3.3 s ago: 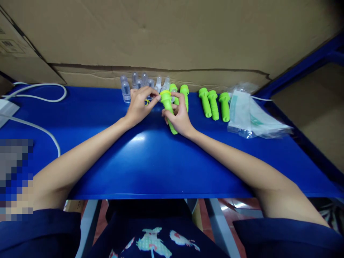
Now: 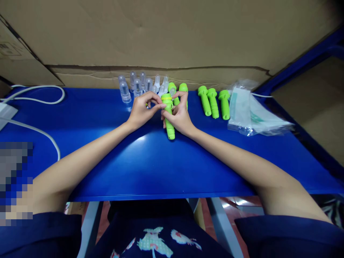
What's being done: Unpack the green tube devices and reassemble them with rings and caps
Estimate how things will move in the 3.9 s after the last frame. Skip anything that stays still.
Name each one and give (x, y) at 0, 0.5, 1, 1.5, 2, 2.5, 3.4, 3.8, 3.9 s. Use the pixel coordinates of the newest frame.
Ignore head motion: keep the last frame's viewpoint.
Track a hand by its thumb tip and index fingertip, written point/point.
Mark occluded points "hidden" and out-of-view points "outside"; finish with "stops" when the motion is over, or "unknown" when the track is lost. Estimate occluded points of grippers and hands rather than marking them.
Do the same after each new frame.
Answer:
green tube device: (169, 117) (162, 115) (159, 117) (160, 115) (163, 115) stops
left hand: (168, 107)/(160, 103) (162, 100)/(155, 96) (159, 102)/(156, 101) (163, 104)/(158, 96) (160, 102)/(158, 97) (159, 102)/(157, 98) (161, 103)/(161, 100) (162, 104)/(160, 98) (162, 104)/(159, 98)
right hand: (157, 109)/(168, 99) (153, 112)/(163, 102) (152, 115)/(163, 103) (153, 112)/(165, 101) (155, 111)/(167, 101) (154, 112)/(166, 102) stops

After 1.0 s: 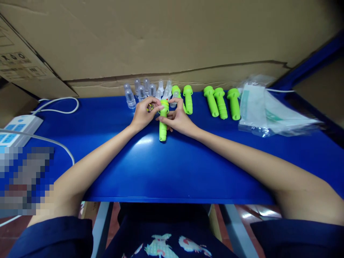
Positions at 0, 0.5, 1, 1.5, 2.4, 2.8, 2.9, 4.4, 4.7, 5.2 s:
left hand: (163, 106)/(160, 105) (166, 108)/(161, 100) (163, 106)/(162, 101) (163, 106)/(160, 102) (164, 107)/(164, 104) (165, 107)/(163, 102) (165, 108)/(162, 102) (165, 113)/(162, 112) (167, 113)/(162, 107) (163, 109)/(157, 101)

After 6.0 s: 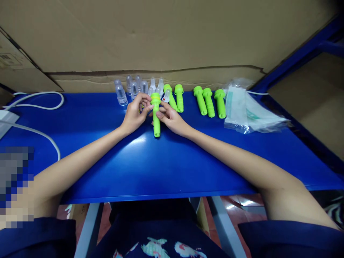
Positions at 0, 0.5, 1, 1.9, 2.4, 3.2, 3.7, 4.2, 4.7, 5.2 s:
green tube device: (156, 115) (155, 117) (156, 118) (156, 116) (158, 116) (161, 113) (163, 116) (163, 118) (157, 115) (155, 116)
right hand: (155, 113)/(149, 102) (154, 114)/(149, 102) (152, 115)/(147, 106) (151, 116)/(151, 103) (151, 116)/(157, 104) (152, 113)/(162, 97) (152, 116)/(163, 101) (153, 115)/(163, 101) (156, 111)/(154, 103) (155, 113)/(150, 105)

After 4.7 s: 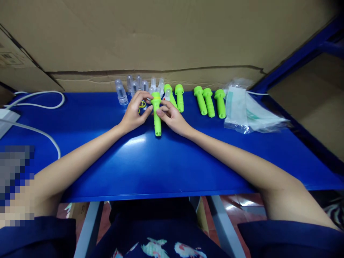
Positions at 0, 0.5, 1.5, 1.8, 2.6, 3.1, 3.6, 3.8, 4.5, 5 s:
green tube device: (157, 115) (155, 115) (155, 117) (155, 117) (156, 115) (156, 116) (170, 94) (188, 88) (189, 101) (189, 101)
yellow ring: (156, 98) (155, 100) (156, 100) (156, 101) (157, 99) (155, 100) (172, 76) (185, 70) (187, 92) (187, 92)
left hand: (153, 107)/(152, 99) (151, 104)/(149, 100) (154, 105)/(155, 101) (153, 105)/(154, 103) (150, 105)/(152, 94) (149, 101)/(152, 98) (150, 102)/(151, 96) (149, 104)/(152, 98) (151, 104)/(153, 103) (141, 103)/(144, 96)
right hand: (156, 111)/(154, 102) (155, 113)/(150, 105) (152, 115)/(159, 103) (153, 116)/(157, 104) (154, 113)/(160, 100) (153, 114)/(158, 97) (171, 95)/(180, 78) (185, 81)/(192, 71) (193, 91)/(191, 93) (192, 93)/(200, 90)

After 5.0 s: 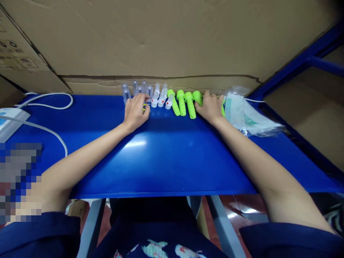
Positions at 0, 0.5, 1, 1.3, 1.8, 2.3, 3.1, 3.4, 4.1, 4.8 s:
green tube device: (200, 104) (195, 97) (173, 112) (175, 112) (166, 118) (167, 117) (174, 120) (175, 120) (177, 126) (177, 127)
yellow ring: hidden (144, 108) (148, 101) (155, 104) (154, 110) (153, 109) (162, 115) stops
left hand: (146, 106)/(149, 100) (146, 110)/(144, 109) (150, 102)/(148, 103) (151, 102)/(153, 103) (153, 107)/(157, 104) (157, 108)/(151, 106) (161, 117)/(159, 106) (164, 118)/(163, 110) (165, 119)/(162, 108) (164, 121)/(157, 116)
right hand: (194, 98)/(201, 96) (183, 99)/(188, 85) (167, 114)/(164, 103) (167, 113)/(164, 103) (164, 120)/(159, 113) (164, 119)/(159, 112) (168, 120)/(159, 106) (171, 119)/(161, 105) (163, 117)/(159, 109) (162, 121)/(160, 113)

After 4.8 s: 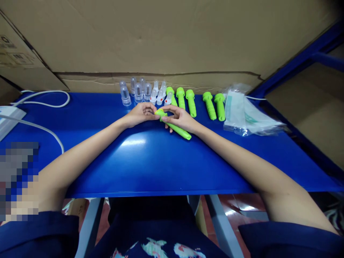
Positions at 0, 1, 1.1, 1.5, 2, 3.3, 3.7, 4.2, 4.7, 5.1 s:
yellow ring: (159, 112) (159, 105) (159, 105) (161, 105) stops
left hand: (162, 120)/(156, 114) (165, 109)/(154, 106) (164, 106)/(154, 105) (164, 106)/(156, 108) (162, 109)/(157, 109) (163, 106)/(159, 105) (163, 106)/(159, 108) stops
right hand: (159, 119)/(159, 111) (159, 110)/(160, 105) (159, 109)/(160, 104) (157, 110)/(160, 103) (157, 111)/(163, 106) (165, 108)/(164, 103) (164, 107)/(167, 108) (164, 107)/(167, 103) stops

